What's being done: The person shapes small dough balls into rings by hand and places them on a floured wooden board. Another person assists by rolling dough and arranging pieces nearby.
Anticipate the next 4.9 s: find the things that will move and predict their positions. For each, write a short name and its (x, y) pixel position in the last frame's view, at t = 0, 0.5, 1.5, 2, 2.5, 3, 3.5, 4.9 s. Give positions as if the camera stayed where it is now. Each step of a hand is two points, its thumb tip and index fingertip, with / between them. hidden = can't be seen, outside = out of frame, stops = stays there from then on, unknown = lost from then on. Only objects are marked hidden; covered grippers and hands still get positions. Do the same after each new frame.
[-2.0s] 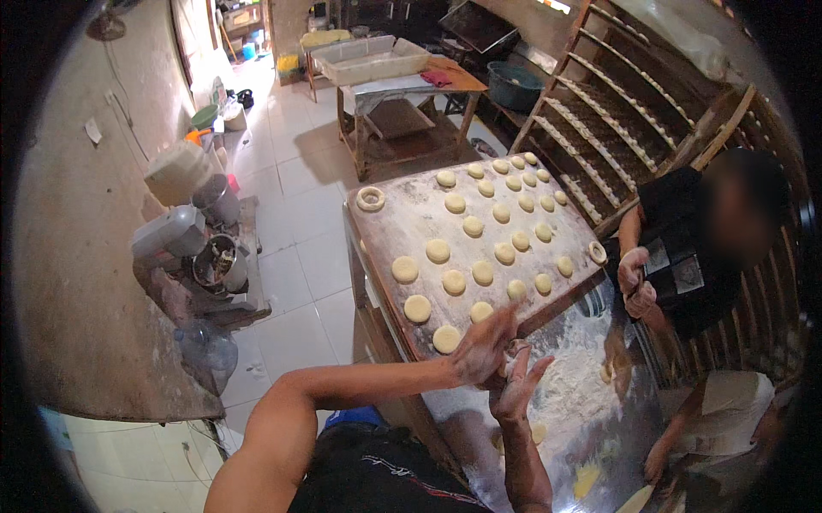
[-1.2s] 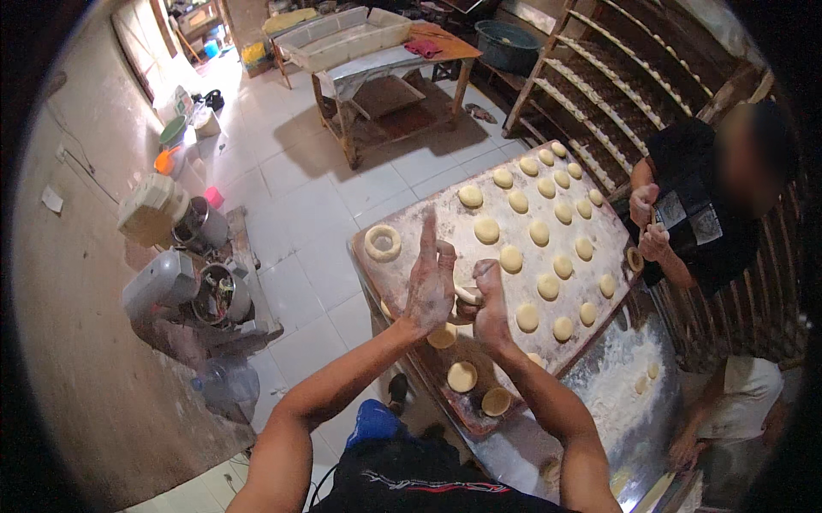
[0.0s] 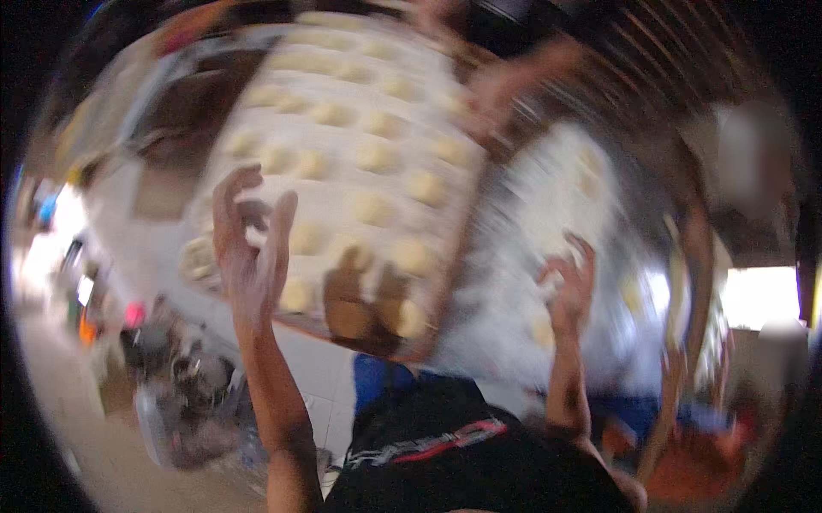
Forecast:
dough piece shaped into a ring: hidden (562, 335) (565, 298) (564, 325) (515, 347) (376, 339) (266, 299) (232, 279)
dough piece shaped into a ring: (543, 331) (543, 331) (543, 331) (543, 331) (543, 331) hidden hidden (562, 298)
left hand: (305, 210)/(281, 182) (546, 333)/(536, 325) (533, 252)/(505, 216) (534, 289)/(524, 265) (482, 315)/(441, 285) (329, 311)/(279, 289) (222, 290)/(201, 275) (560, 296)/(551, 282)
right hand: (563, 261)/(565, 241) (578, 344)/(578, 337) (566, 307)/(563, 253) (601, 284)/(563, 282) (563, 287)/(504, 291) (352, 305)/(336, 282) (244, 283)/(242, 263) (586, 311)/(596, 298)

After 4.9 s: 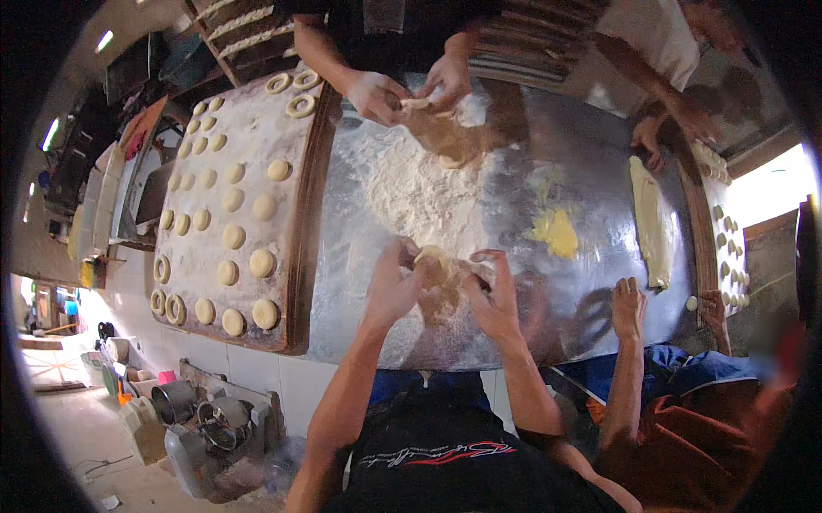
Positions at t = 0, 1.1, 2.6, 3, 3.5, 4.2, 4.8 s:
dough piece shaped into a ring: (434, 265) (320, 273) (208, 283) (187, 280) (179, 271) stops
dough piece shaped into a ring: (204, 310) (204, 310) (204, 310) (204, 310) (204, 310) (409, 224) (403, 260)
left hand: (428, 264)/(416, 252) (288, 236)/(258, 220) (202, 287)/(169, 273) (165, 273)/(151, 264) (211, 315)/(199, 315) (409, 229)/(399, 219) (393, 262)/(367, 207)
right hand: (470, 272)/(480, 254) (349, 259)/(357, 227) (213, 288)/(216, 274) (176, 269)/(176, 255) (242, 258)/(243, 247) (415, 277)/(425, 259) (403, 268)/(417, 239)

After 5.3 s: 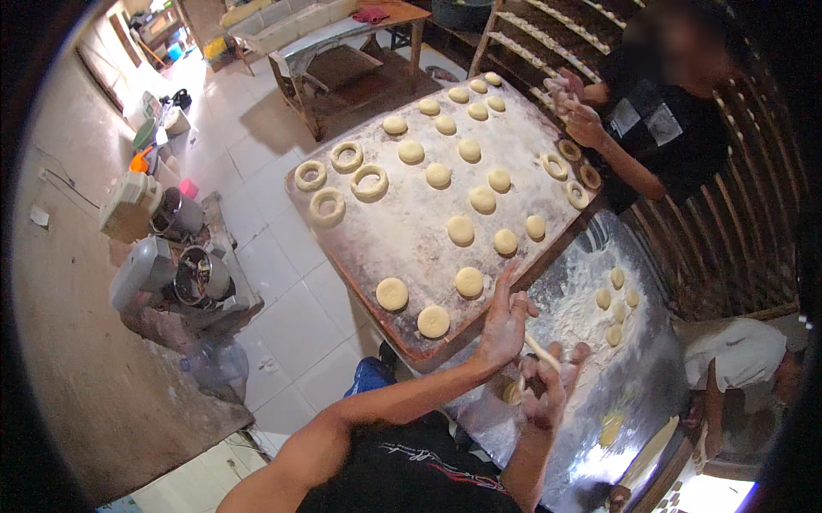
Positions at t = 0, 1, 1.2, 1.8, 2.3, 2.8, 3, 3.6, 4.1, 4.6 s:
dough piece shaped into a ring: (542, 353) (492, 395) (444, 345) (351, 241) stops
dough piece shaped into a ring: hidden hidden hidden hidden hidden (558, 357) (557, 354) (575, 381) (548, 353) (548, 389)
left hand: (530, 302)/(515, 262) (489, 361)/(488, 321) (426, 309)/(403, 270) (335, 221)/(327, 198) (354, 229)/(333, 201) (551, 358)/(550, 340) (560, 361)/(555, 350) (568, 373)/(594, 325) (534, 305)/(526, 270) (538, 354)/(543, 327)
right hand: (539, 368)/(569, 348) (512, 353)/(493, 348) (465, 319)/(451, 313) (366, 228)/(372, 206) (386, 303)/(398, 290) (567, 371)/(589, 365) (572, 400)/(583, 398) (567, 388)/(589, 370) (545, 366)/(570, 345) (595, 387)/(572, 379)

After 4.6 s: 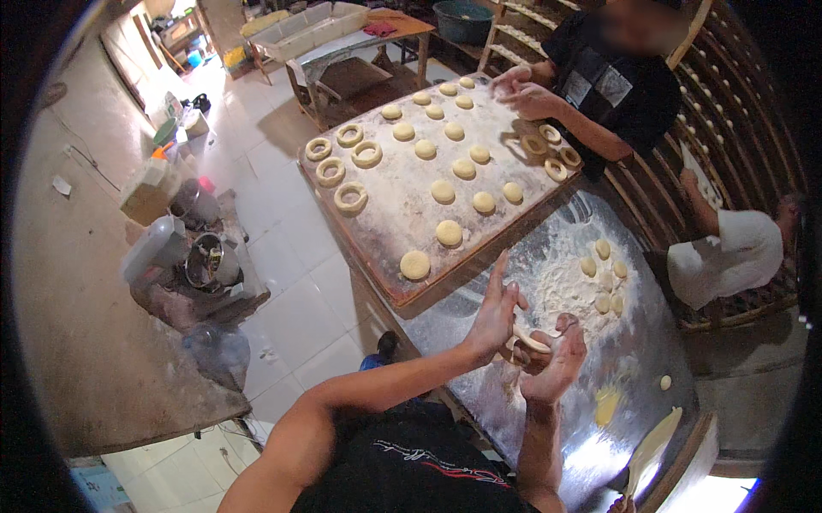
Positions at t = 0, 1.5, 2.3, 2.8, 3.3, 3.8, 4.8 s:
dough piece shaped into a ring: (530, 340) (387, 182) stops
dough piece shaped into a ring: hidden hidden (536, 317) (555, 330) (544, 310) (522, 316) (464, 326)
left hand: (515, 296)/(518, 270) (365, 144)/(361, 129) (525, 313)/(533, 293) (547, 331)/(548, 318) (529, 300)/(558, 254) (519, 273)/(512, 234) (459, 290)/(457, 262)
right hand: (576, 331)/(553, 325) (440, 160)/(454, 146) (519, 356)/(538, 343) (561, 336)/(567, 330) (541, 314)/(557, 303) (532, 327)/(546, 308) (502, 309)/(475, 307)

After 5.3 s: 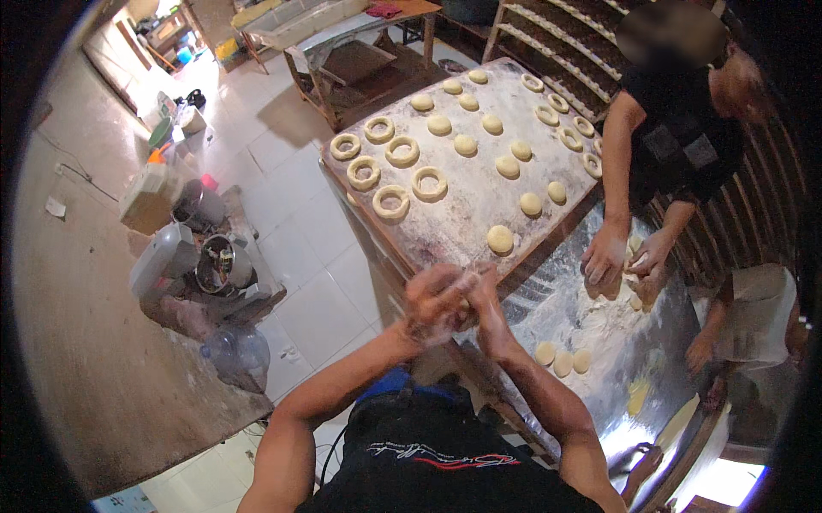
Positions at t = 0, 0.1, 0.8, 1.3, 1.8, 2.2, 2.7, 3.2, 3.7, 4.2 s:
dough piece shaped into a ring: (465, 305) (447, 283) (419, 241) stops
dough piece shaped into a ring: (500, 239) (500, 239) (503, 244) (585, 323) (589, 342) (606, 333) (581, 318) (580, 362) (563, 370) (515, 358)
left hand: (462, 274)/(454, 234) (445, 257)/(434, 221) (409, 237)/(397, 206) (580, 319)/(579, 300) (599, 348)/(600, 331) (599, 320)/(628, 274) (573, 270)/(568, 235) (578, 316)/(579, 277) (566, 335)/(566, 301) (523, 340)/(524, 300)
right hand: (471, 276)/(464, 270) (454, 263)/(456, 257) (503, 241)/(517, 234) (599, 332)/(621, 322) (596, 348)/(601, 342) (601, 333)/(618, 331) (600, 324)/(599, 313) (636, 358)/(596, 341) (615, 361)/(578, 363) (537, 337)/(510, 334)

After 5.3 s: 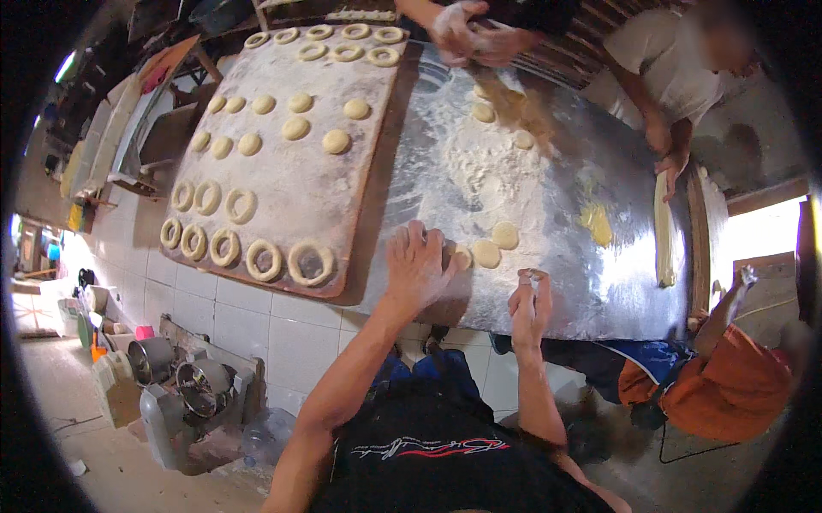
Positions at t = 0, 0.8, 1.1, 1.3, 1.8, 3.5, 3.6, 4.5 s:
dough piece shaped into a ring: (485, 254) hidden hidden hidden hidden hidden hidden (506, 268)
dough piece shaped into a ring: (459, 258) (510, 230) (483, 219) (467, 226) (500, 257) (325, 212) (326, 212) (335, 207)
left hand: (448, 257)/(434, 239) (489, 239)/(488, 173) (442, 184)/(419, 161) (438, 183)/(420, 148) (473, 213)/(456, 181) (321, 202)/(310, 175) (326, 209)/(313, 177) (505, 274)/(503, 228)
right hand: (523, 278)/(521, 273) (503, 231)/(521, 216) (479, 233)/(497, 200) (473, 240)/(481, 204) (553, 219)/(503, 227) (471, 210)/(474, 194) (488, 224)/(488, 211) (511, 275)/(516, 252)

